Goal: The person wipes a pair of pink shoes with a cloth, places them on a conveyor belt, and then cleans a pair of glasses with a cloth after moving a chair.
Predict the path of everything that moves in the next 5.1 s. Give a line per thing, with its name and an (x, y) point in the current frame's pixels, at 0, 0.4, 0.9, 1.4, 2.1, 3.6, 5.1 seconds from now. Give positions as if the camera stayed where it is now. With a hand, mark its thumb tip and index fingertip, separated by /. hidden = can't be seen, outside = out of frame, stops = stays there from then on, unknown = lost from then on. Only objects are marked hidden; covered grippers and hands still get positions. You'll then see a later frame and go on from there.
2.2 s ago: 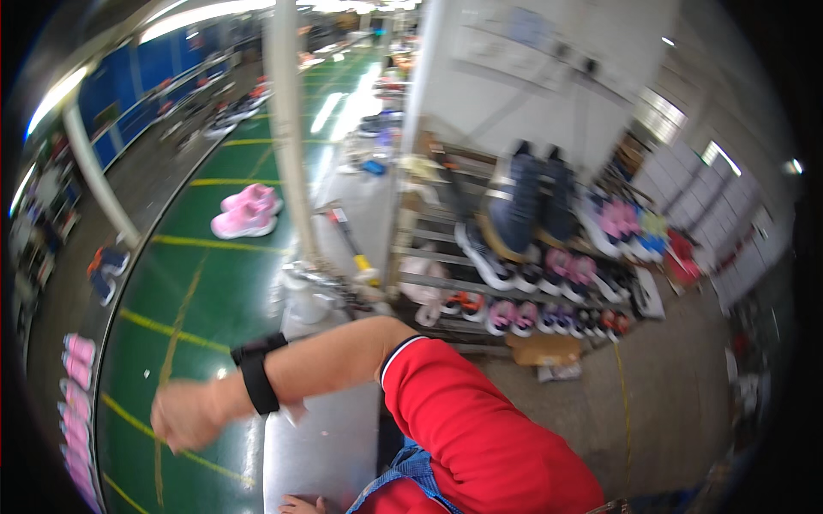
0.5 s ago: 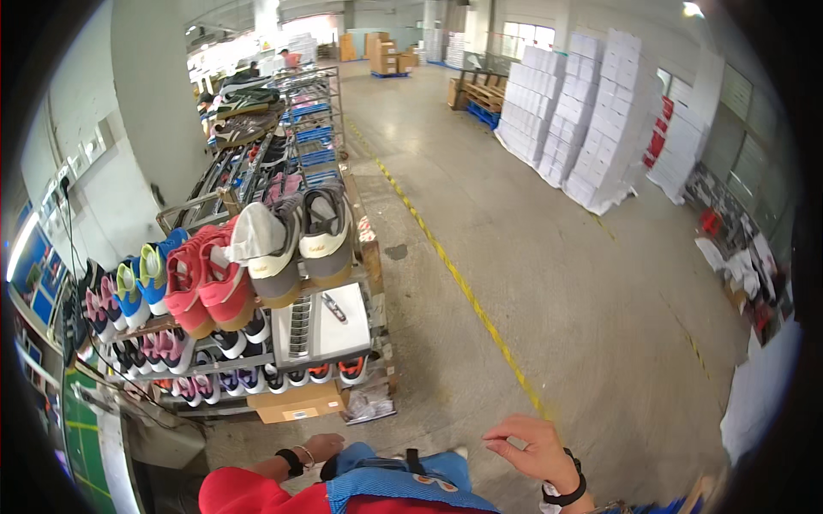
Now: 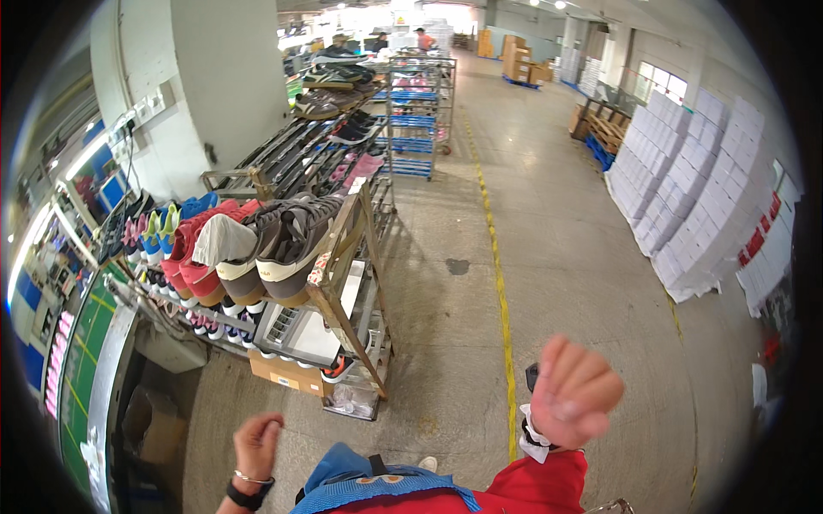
wire-framed glasses: hidden hidden outside outside hidden (113, 482) (119, 465)
right hand: (578, 418)/(555, 411) (588, 489)/(628, 472) outside unknown

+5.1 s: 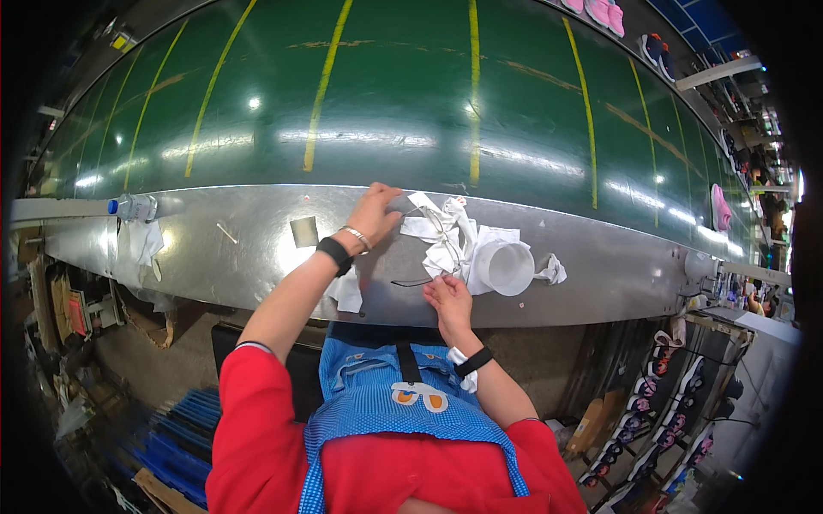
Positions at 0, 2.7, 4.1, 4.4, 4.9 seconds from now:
wire-framed glasses: (445, 242) (414, 255) stops
left hand: (393, 215)/(398, 200) (374, 388)/(354, 380) (416, 471)/(413, 465) (421, 471)/(419, 463) (414, 476)/(412, 468)

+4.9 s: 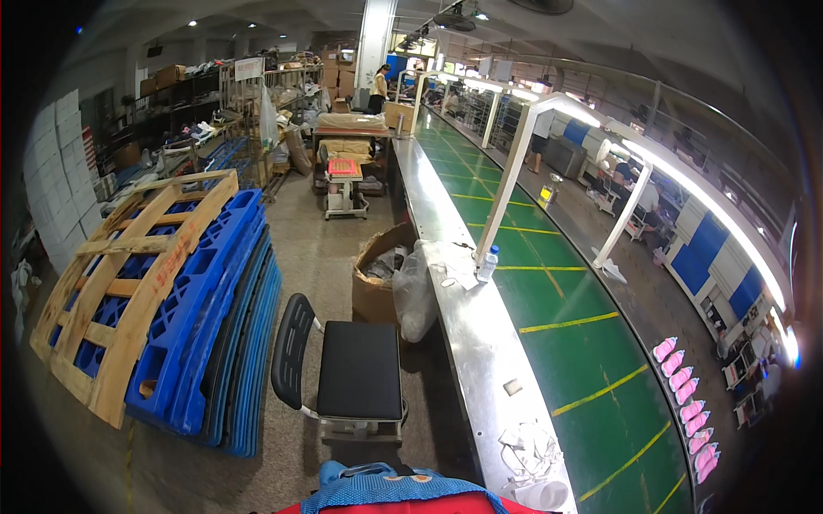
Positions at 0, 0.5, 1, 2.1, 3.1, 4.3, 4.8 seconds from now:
left hand: (309, 501)/(313, 500) (302, 501)/(307, 501) outside (310, 456)/(313, 447) (269, 381)/(260, 381) (375, 472)/(381, 460) (406, 404)/(405, 406)
right hand: (472, 483)/(469, 480) (468, 489)/(465, 487) (464, 511)/(461, 510) (430, 459)/(427, 455) (381, 411)/(393, 416) outside (405, 485)/(400, 487)

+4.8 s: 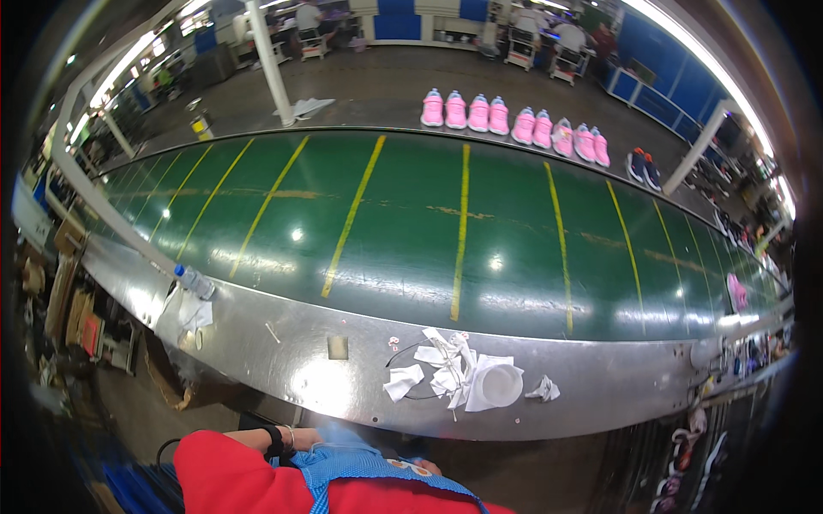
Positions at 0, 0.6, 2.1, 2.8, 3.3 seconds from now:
white wiping cloth: hidden hidden (179, 305) (213, 363) (195, 420)
left hand: (318, 456)/(320, 453) (248, 401)/(249, 403) (167, 290)/(172, 293) (189, 328)/(197, 335) (177, 399)/(186, 396)
right hand: (411, 465)/(413, 466) (331, 442)/(335, 451) (305, 428)/(309, 425) (223, 383)/(229, 368) (218, 430)/(212, 418)

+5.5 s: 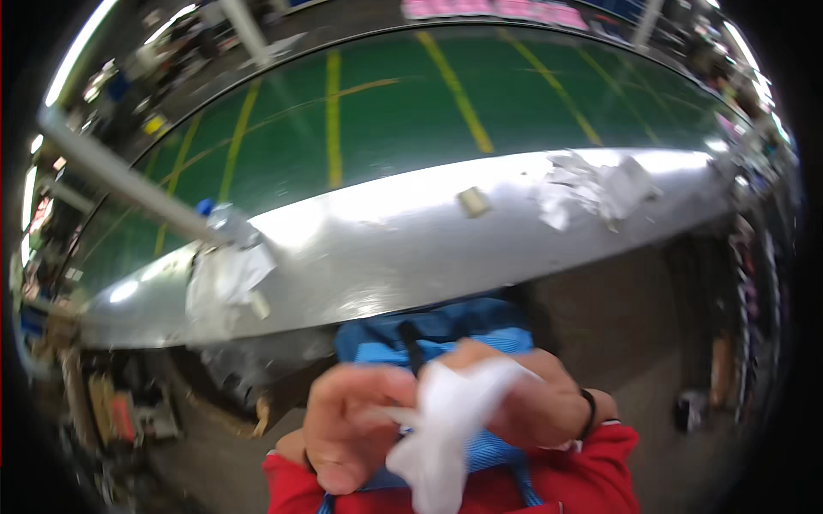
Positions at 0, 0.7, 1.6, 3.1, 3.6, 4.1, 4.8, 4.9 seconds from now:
white wiping cloth: (447, 424) hidden hidden (443, 326) (425, 323) (439, 317) (427, 324) (425, 324)
left hand: (329, 483)/(362, 429) outside outside/(396, 503) (414, 328)/(405, 290) (451, 347)/(433, 294) (421, 327)/(412, 300) (411, 325)/(413, 311) (409, 324)/(411, 311)
right hand: (493, 379)/(439, 390) (591, 498)/outside (510, 507)/(473, 506) (467, 306)/(443, 304) (446, 311)/(428, 317) (448, 318)/(439, 304) (437, 324)/(431, 314) (438, 325)/(431, 315)

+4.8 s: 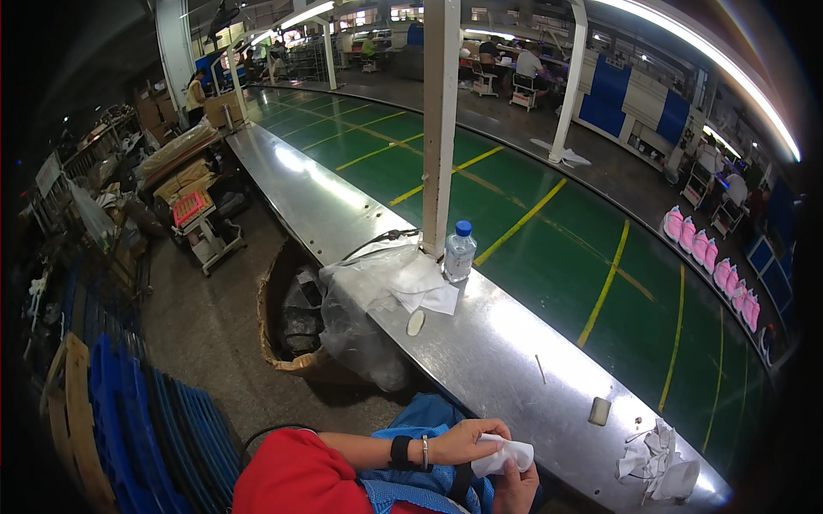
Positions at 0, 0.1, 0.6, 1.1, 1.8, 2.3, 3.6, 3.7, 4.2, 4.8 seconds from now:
white wiping cloth: (504, 456) (502, 455) (496, 457) (488, 465) (486, 459) (486, 456) (483, 455) (483, 455) (488, 456) (482, 445)
left hand: (499, 448)/(506, 441) (500, 447)/(506, 440) (489, 453)/(496, 445) (485, 451)/(487, 453) (485, 440)/(476, 445) (476, 439)/(482, 436) (478, 436)/(483, 435) (480, 437)/(483, 436) (480, 441)/(479, 443) (476, 428)/(481, 421)
right hand: (509, 462)/(508, 452) (508, 463)/(507, 453) (503, 460)/(502, 453) (495, 462)/(495, 454) (502, 458)/(492, 456) (495, 461)/(496, 455) (498, 460)/(498, 454) (501, 459)/(500, 452) (499, 458)/(492, 455) (494, 475)/(493, 469)

